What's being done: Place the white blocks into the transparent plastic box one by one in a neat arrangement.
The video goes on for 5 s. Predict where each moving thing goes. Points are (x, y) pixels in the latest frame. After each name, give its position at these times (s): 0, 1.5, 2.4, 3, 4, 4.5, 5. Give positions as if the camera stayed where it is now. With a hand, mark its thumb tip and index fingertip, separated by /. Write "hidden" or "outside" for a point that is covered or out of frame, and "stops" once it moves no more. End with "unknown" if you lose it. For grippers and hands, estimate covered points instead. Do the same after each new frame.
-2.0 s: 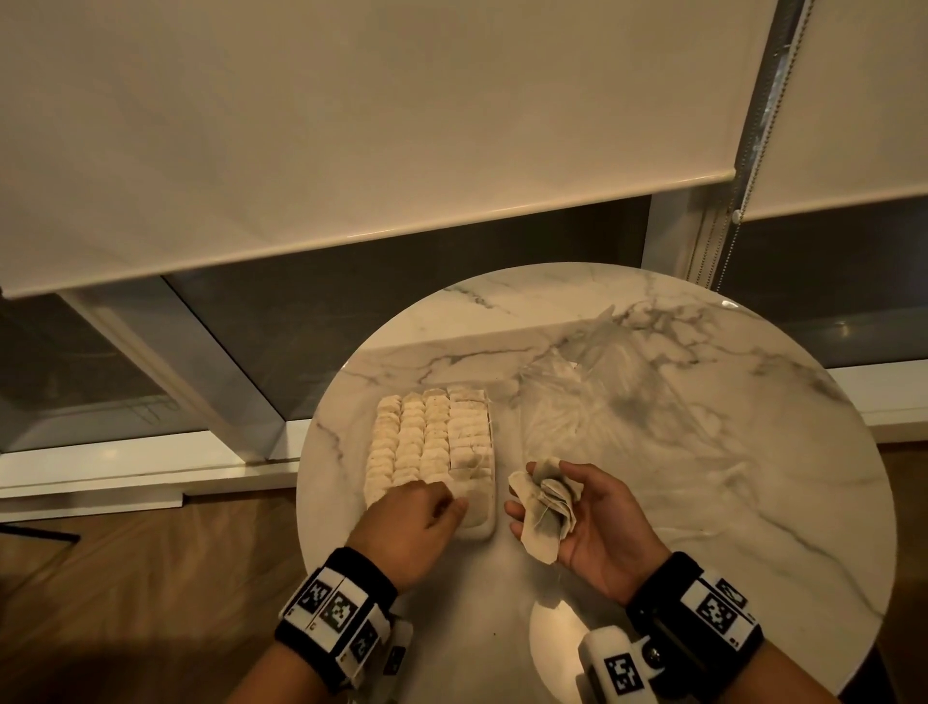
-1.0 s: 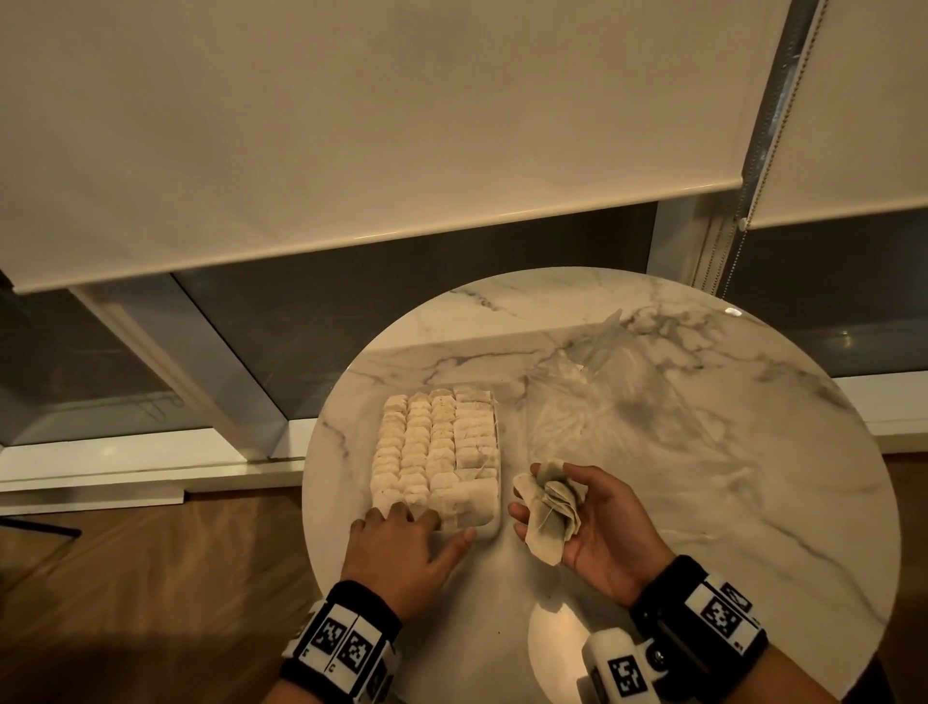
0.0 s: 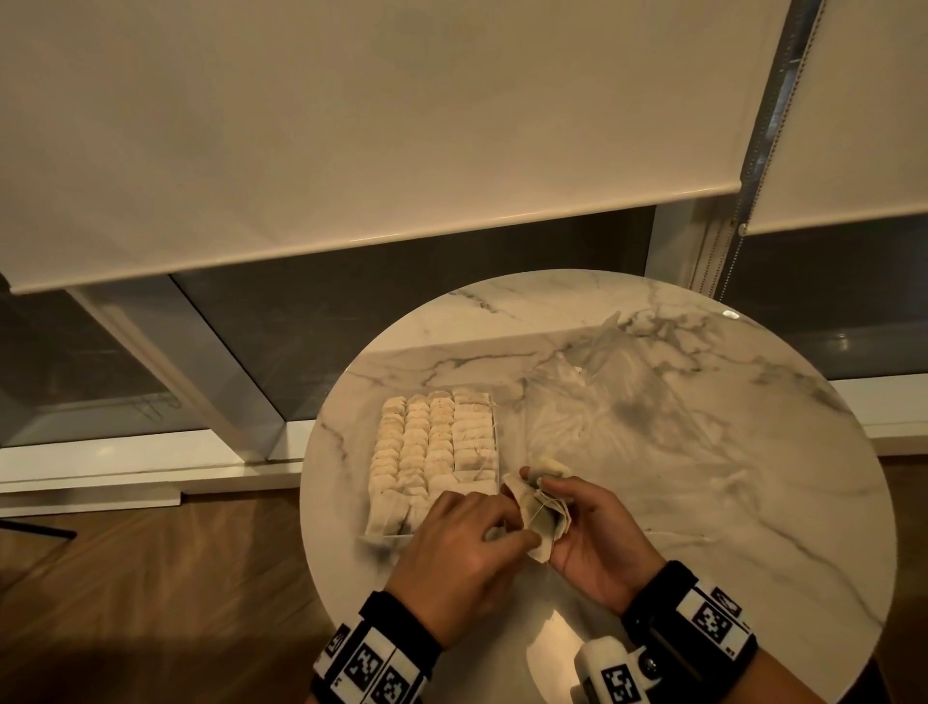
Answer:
small white block: (531, 515) (419, 510) hidden hidden hidden hidden hidden
small white block: hidden hidden hidden hidden (514, 513) (506, 495) (438, 490)
left hand: (524, 563)/(535, 542) (427, 506)/(428, 506) (458, 518)/(443, 530) (456, 536)/(438, 541) (502, 490)/(495, 493) (491, 483)/(489, 479) (427, 474)/(432, 473)
right hand: (535, 484)/(518, 469) (537, 507)/(527, 479) (539, 506)/(527, 478) (538, 510)/(523, 481) (541, 521)/(500, 482) (523, 505)/(509, 482) (529, 508)/(516, 485)

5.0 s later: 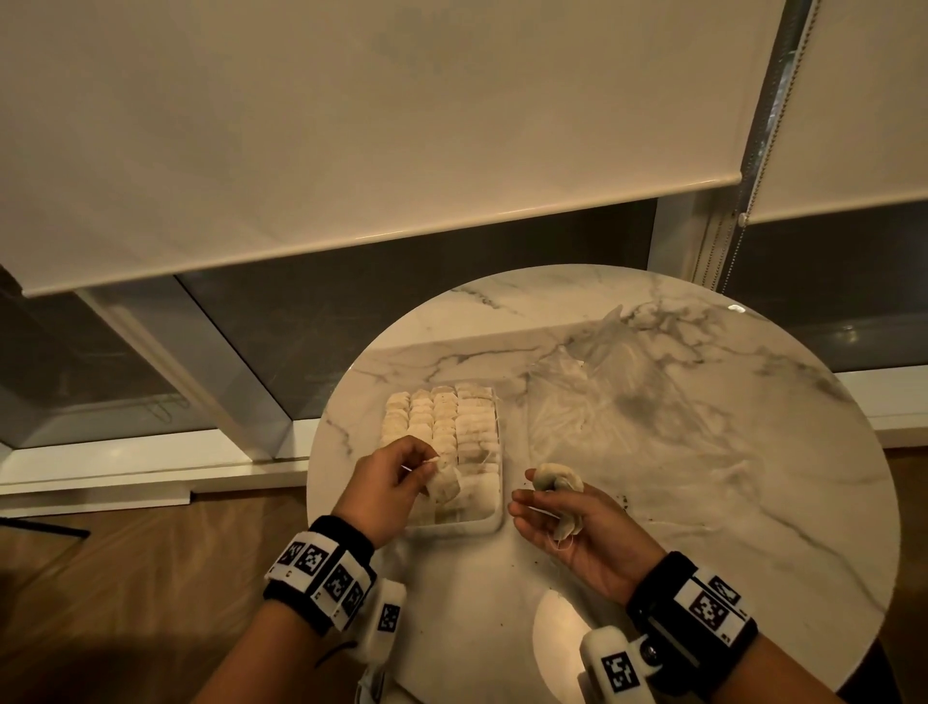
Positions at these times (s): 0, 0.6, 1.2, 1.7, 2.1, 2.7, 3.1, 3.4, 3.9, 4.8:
handful of white blocks: (558, 492) (561, 492) (572, 494) (563, 497) (566, 496) (568, 495) (569, 494) (571, 492) (572, 493) (547, 541)
small white block: (442, 482) (451, 502) (450, 501) (448, 500) (447, 499) hidden hidden hidden hidden hidden
small white block: hidden hidden hidden (550, 508) (535, 503) (512, 494) (478, 502) (483, 501) (483, 506) hidden
left hand: (431, 467)/(436, 465) (446, 494)/(453, 485) (476, 495)/(459, 527) (509, 509)/(523, 494) (539, 542)/(551, 537) (487, 478)/(493, 470) (474, 474)/(480, 476) (491, 474)/(491, 475) (486, 473)/(490, 455) (516, 506)/(523, 490)
right hand: (532, 498)/(519, 477) (537, 497)/(521, 476) (560, 477)/(535, 468) (559, 472)/(531, 468) (560, 469)/(526, 466) (561, 472)/(526, 477) (563, 472)/(527, 476) (567, 470)/(530, 477) (569, 471)/(529, 476) (528, 539)/(485, 516)

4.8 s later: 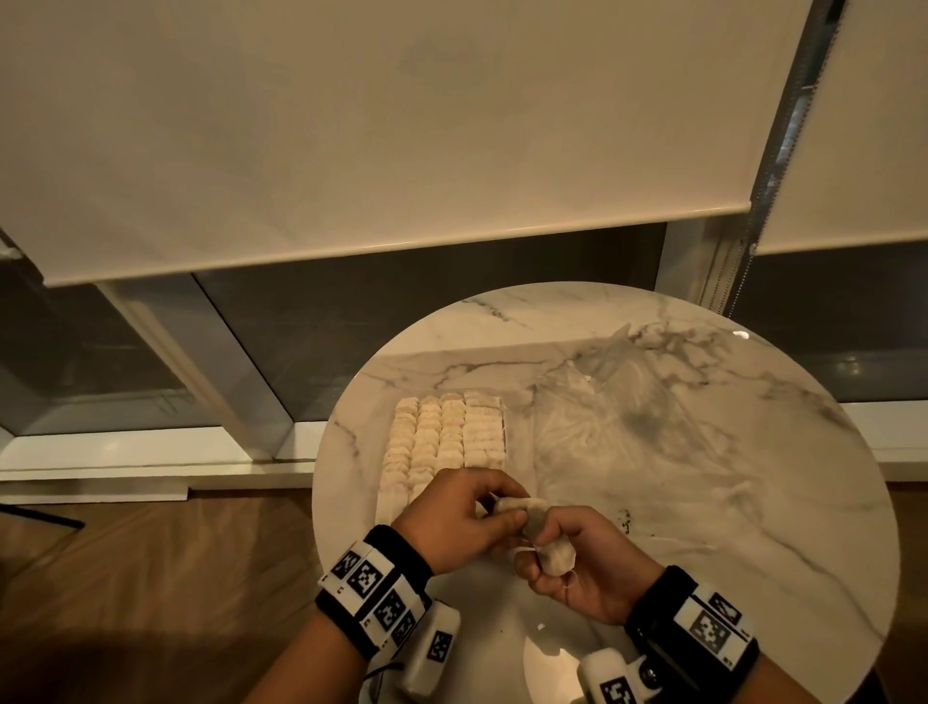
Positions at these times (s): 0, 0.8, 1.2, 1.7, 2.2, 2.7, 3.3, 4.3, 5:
handful of white blocks: (552, 549) (545, 510) (539, 492) (498, 457) (469, 492) (470, 494) hidden hidden hidden
small white block: (522, 511) (492, 496) (431, 485) (382, 490) (390, 496) (448, 499) hidden hidden hidden
left hand: (523, 513)/(530, 498) (483, 492)/(493, 490) (427, 488)/(430, 473) (387, 483)/(389, 473) (407, 491)/(390, 474) (462, 500)/(452, 523) (473, 509)/(468, 520) (421, 509)/(411, 503) (425, 513)/(422, 522)
right hand: (535, 545)/(492, 521) (532, 504)/(528, 502) (535, 491)/(533, 498) (504, 454)/(505, 444) (481, 496)/(472, 484) (481, 493)/(475, 487) (477, 511)/(503, 523) (433, 483)/(431, 478) (434, 511)/(452, 525)

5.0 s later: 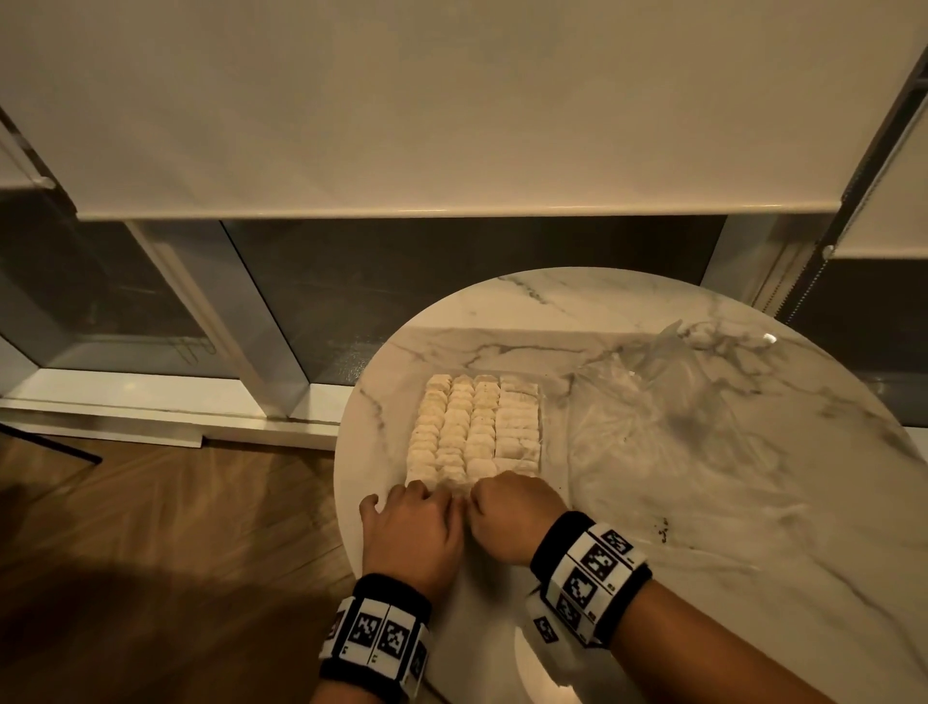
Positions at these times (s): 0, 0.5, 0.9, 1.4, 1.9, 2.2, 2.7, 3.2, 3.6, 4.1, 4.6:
left hand: (455, 497)/(448, 505) (455, 495)/(450, 503) (458, 496)/(451, 509) (456, 499)/(455, 513) (456, 502)/(452, 505) (457, 503)/(452, 511) (455, 505)/(455, 508) (447, 506)/(444, 494) (429, 467)/(436, 442) (421, 466)/(420, 457) (435, 480)/(438, 464)
right hand: (465, 496)/(481, 512) (465, 495)/(479, 505) (467, 498)/(480, 509) (466, 498)/(478, 505) (465, 500)/(480, 504) (464, 496)/(477, 499) (463, 501)/(476, 509) (456, 494)/(473, 489) stops

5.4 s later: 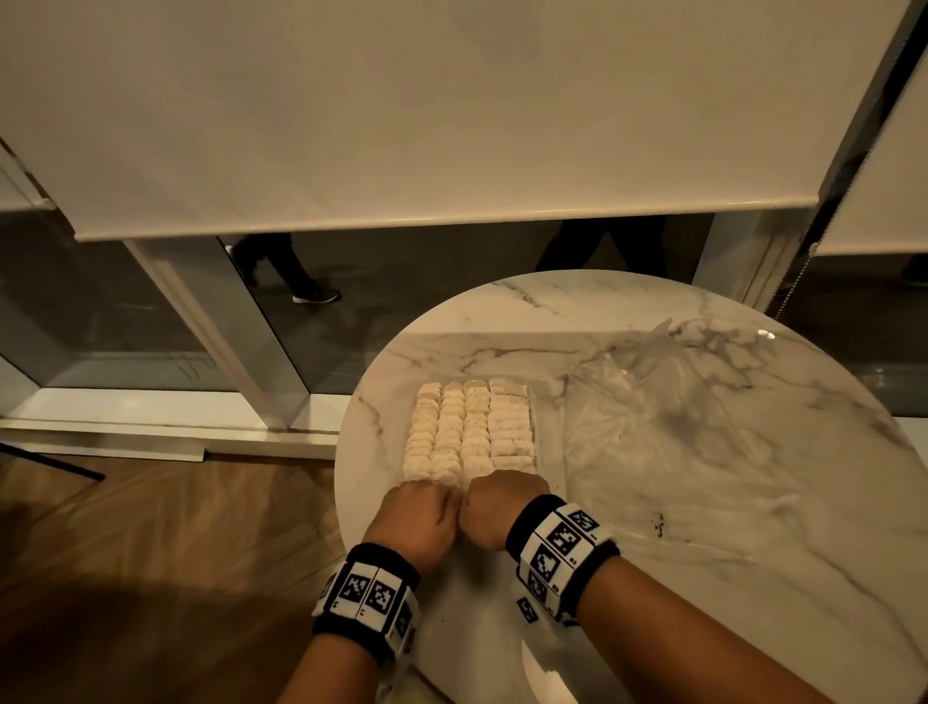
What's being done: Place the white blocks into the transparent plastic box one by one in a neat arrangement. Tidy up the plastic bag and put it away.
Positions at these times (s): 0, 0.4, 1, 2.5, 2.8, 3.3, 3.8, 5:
left hand: (460, 488)/(450, 514) (458, 484)/(447, 515) (463, 480)/(450, 511) (443, 498)/(399, 456) (447, 494)/(393, 455) (449, 497)/(380, 446) (466, 501)/(385, 432) (467, 473)/(456, 504)
right hand: (468, 498)/(480, 507) (465, 492)/(481, 501) (469, 493)/(484, 511) (485, 499)/(544, 411) (493, 501)/(552, 409) (500, 476)/(503, 467) (476, 474)/(480, 472) (462, 495)/(473, 506)

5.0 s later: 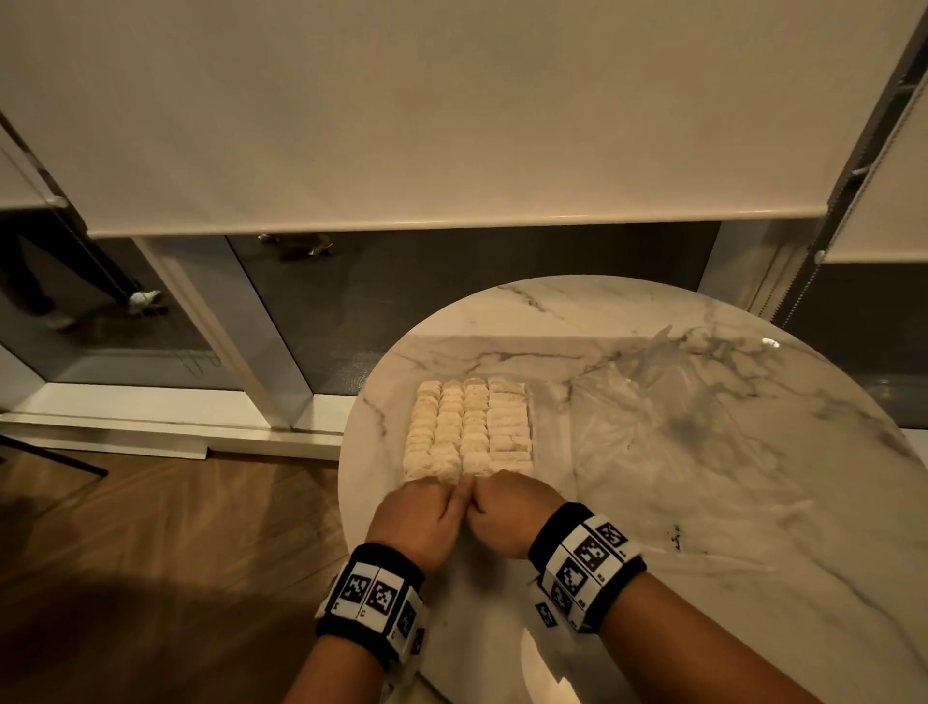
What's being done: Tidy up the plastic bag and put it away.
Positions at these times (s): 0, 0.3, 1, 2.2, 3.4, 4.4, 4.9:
clear plastic box of white blocks: (468, 444) (468, 444) (468, 444) (457, 425) stops
clear plastic bag: (676, 444) (676, 444) (676, 444) (676, 444) (676, 444) (636, 477) (630, 466)
left hand: (471, 476)/(459, 506) (469, 479)/(454, 517) (458, 477)/(447, 512) (412, 476)/(414, 480) (598, 517)/(577, 479) (564, 513)/(589, 504) (598, 512)/(592, 491)
right hand: (466, 498)/(476, 509) (463, 497)/(477, 508) (454, 494)/(472, 507) (498, 477)/(486, 478) (743, 475)/(783, 438) (705, 453)/(743, 455) (672, 434)/(723, 444)

